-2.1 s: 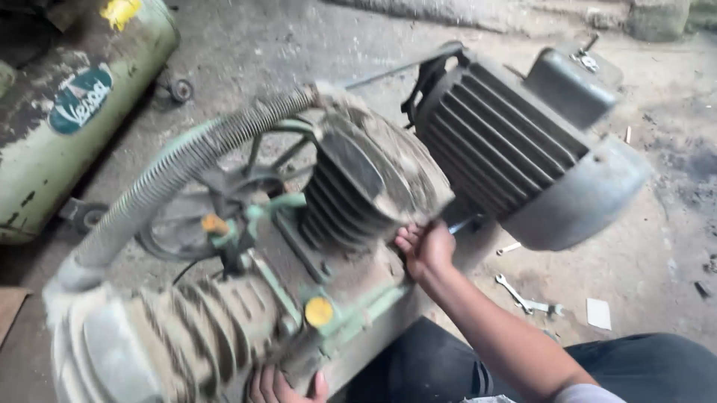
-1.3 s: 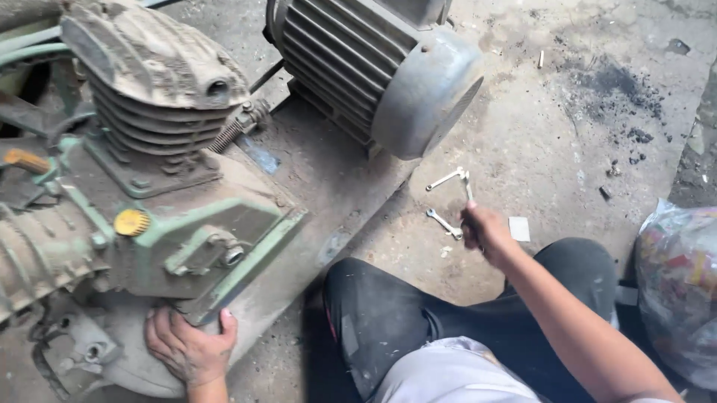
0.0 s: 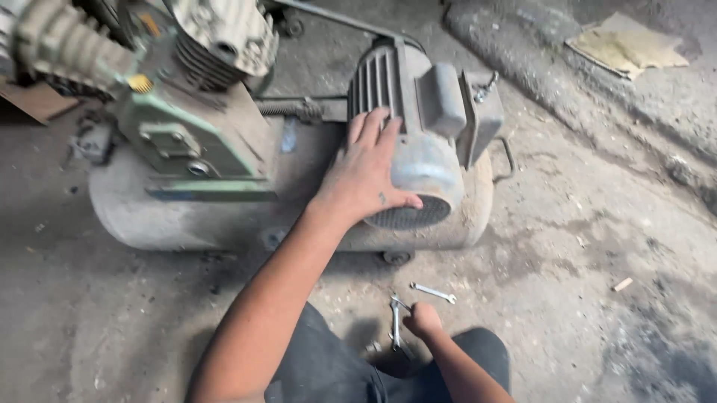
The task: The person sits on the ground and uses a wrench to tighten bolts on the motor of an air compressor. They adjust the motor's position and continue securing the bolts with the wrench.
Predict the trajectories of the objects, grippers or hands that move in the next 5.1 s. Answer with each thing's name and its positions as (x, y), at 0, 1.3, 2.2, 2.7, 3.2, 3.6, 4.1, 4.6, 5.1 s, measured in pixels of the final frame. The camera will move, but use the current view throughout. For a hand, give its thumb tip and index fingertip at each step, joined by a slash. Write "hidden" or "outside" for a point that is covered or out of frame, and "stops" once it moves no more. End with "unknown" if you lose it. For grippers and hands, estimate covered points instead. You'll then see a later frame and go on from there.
silver combination wrench: (406, 307) hidden (396, 341) (483, 299) (544, 243) (515, 255) (486, 237) (483, 228) (481, 220)
dull open-end wrench: (395, 330) hidden (393, 337) (469, 346) (508, 284) (525, 291) (493, 253) (476, 245) hidden
silver combination wrench: (395, 318) hidden (395, 339) (484, 301) (556, 267) (512, 261) hidden hidden hidden
left hand: (424, 204)/(396, 119) (401, 203)/(367, 134) (398, 205)/(366, 136) (401, 206)/(367, 139) (406, 208)/(373, 141) (410, 189)/(376, 136) (416, 156)/(383, 128) (419, 153)/(386, 124) (416, 158)/(387, 131)

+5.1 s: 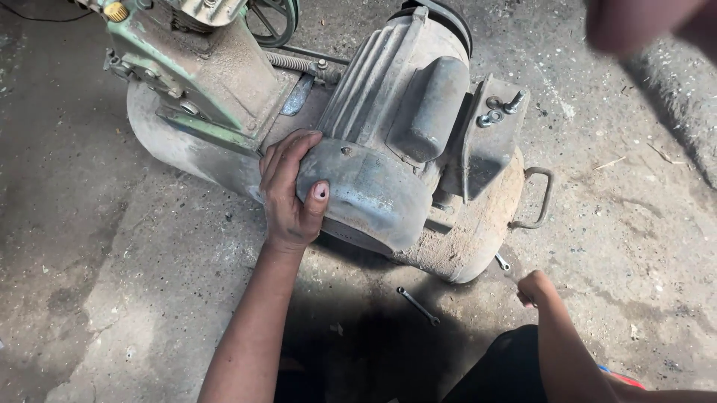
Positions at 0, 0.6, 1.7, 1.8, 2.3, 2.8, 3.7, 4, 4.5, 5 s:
small steel bolt: (513, 103) (513, 103) (513, 103) (513, 103) (513, 103) (513, 103) (508, 63) (466, 300) (453, 252) (501, 243)
left hand: (326, 184)/(319, 136) (324, 185)/(316, 137) (328, 159)/(320, 128) (329, 158)/(320, 127) (327, 152)/(322, 129) (448, 117)/(452, 101) (509, 79)/(518, 73) (469, 300)/(467, 300) (460, 250)/(466, 240) (455, 238)/(449, 210)
right hand: (521, 288)/(520, 296) (525, 305)/(525, 306) (523, 301)/(524, 306) (523, 300)/(522, 305) (531, 309)/(524, 313) (532, 305)/(527, 305) (529, 320)/(525, 319) (535, 337)/(534, 334) (456, 255)/(450, 254) (511, 232)/(508, 233)

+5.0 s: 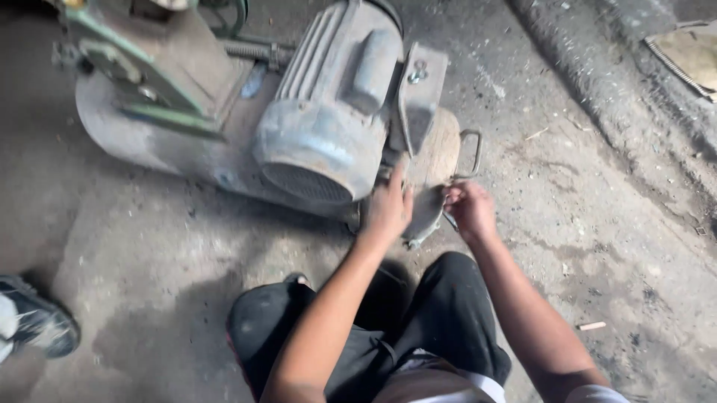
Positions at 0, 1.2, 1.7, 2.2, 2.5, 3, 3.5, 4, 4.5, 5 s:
small steel bolt: (448, 195) (595, 258) (523, 243) (423, 190) (414, 187) (412, 192) (409, 192) (406, 191) (401, 195) (418, 191)
left hand: (409, 190)/(402, 168) (411, 183)/(408, 165) (413, 186)/(409, 168) (415, 190)/(393, 180) (412, 198)/(398, 189) (423, 191)/(410, 188) (387, 180)/(370, 182) (389, 180)/(386, 180) (391, 195)/(380, 192) (393, 178)/(390, 183)
right hand: (455, 183)/(453, 185) (596, 254)/(579, 262) (518, 252)/(527, 241) (427, 195)/(424, 189) (419, 187)/(416, 186) (414, 195)/(403, 189) (421, 195)/(420, 189) (420, 193)/(418, 186) (421, 188)/(421, 180) (428, 189)/(421, 181)

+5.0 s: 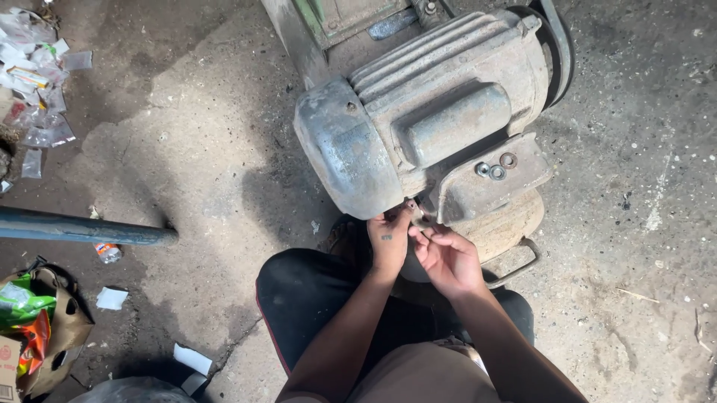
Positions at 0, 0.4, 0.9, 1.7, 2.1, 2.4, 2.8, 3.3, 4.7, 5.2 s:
small steel bolt: (423, 233) (435, 237) (430, 230) (423, 223) (423, 218) (422, 216) (425, 217) (439, 263) (361, 236) (364, 232)
left hand: (415, 203)/(408, 204) (426, 226)/(424, 217) (423, 221)/(420, 217) (421, 209)/(421, 206) (415, 205)/(416, 202) (416, 208)/(416, 203) (421, 210)/(421, 204) (437, 268)/(442, 258) (361, 237)/(355, 242) (366, 235)/(367, 232)
right hand: (431, 240)/(430, 229) (436, 249)/(437, 243) (429, 238)/(433, 228) (430, 239)/(434, 236) (447, 233)/(438, 227) (452, 232)/(436, 228) (457, 237)/(425, 224) (462, 292)/(445, 256) (442, 275)/(444, 276) (387, 293)/(384, 287)

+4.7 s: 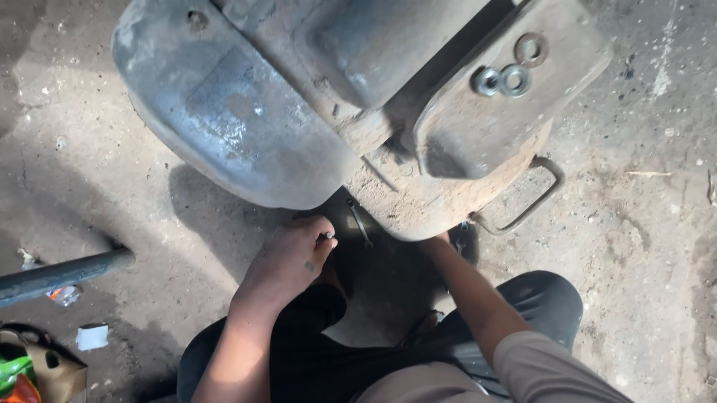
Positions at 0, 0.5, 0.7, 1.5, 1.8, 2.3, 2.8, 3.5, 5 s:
silver combination wrench: hidden (464, 234) (464, 234) (464, 234) (464, 234) (464, 234) (466, 236) (514, 378) (473, 278)
dull open-end wrench: hidden (374, 266) (396, 267) (453, 253) (458, 290) hidden hidden hidden hidden
small steel bolt: (329, 236) (332, 229) (337, 228) (428, 223) (405, 206) (407, 211) (391, 211) (418, 252) (419, 202)
left hand: (330, 238)/(323, 246) (335, 234)/(336, 226) (339, 238)/(347, 224) (428, 230)/(427, 218) (410, 221)/(408, 202) (410, 218)/(417, 205) (389, 217)/(396, 205) (416, 261)/(423, 244) (426, 209)/(426, 204)
right hand: (441, 223)/(443, 224) (384, 273)/(380, 266) (412, 307)/(411, 289) (471, 277)/(473, 277) (475, 298)/(479, 291) (466, 219)/(473, 207) (453, 245)/(463, 247) (482, 262)/(477, 260) (442, 235)/(444, 225)

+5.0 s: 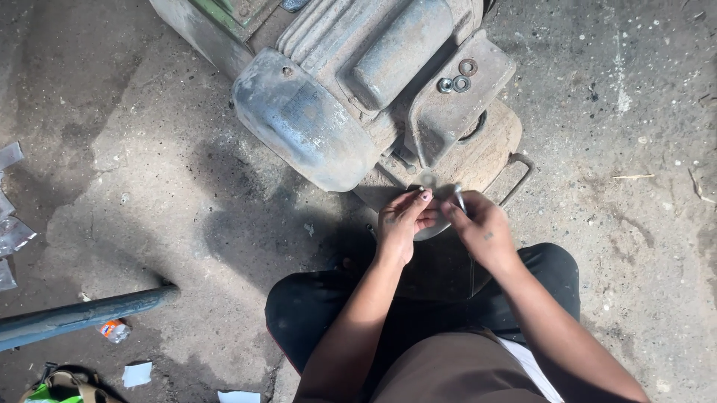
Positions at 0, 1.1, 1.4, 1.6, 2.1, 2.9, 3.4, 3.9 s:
air compressor with motor: (342, 62) (342, 62) (358, 80) (355, 80) (327, 65) (300, 76) (303, 65) (305, 38)
silver combination wrench: (460, 203) (562, 161) (529, 188) (521, 192) (504, 190) (473, 128) (474, 119) (450, 112)
small steel bolt: (425, 189) (392, 208) hidden hidden hidden hidden hidden hidden
left hand: (430, 193)/(430, 191) (402, 204)/(396, 203) (361, 231)/(361, 217) (307, 213)/(307, 211) (320, 158)/(269, 159) (253, 85)/(206, 84) (242, 87)/(205, 82) (307, 185)/(312, 184)
right hand: (444, 208)/(446, 204) (535, 144)/(541, 155) (530, 145)/(529, 158) (527, 146)/(526, 162) (543, 164)/(537, 174) (507, 127)/(499, 131) (499, 120)/(495, 127) (469, 134)/(483, 138)

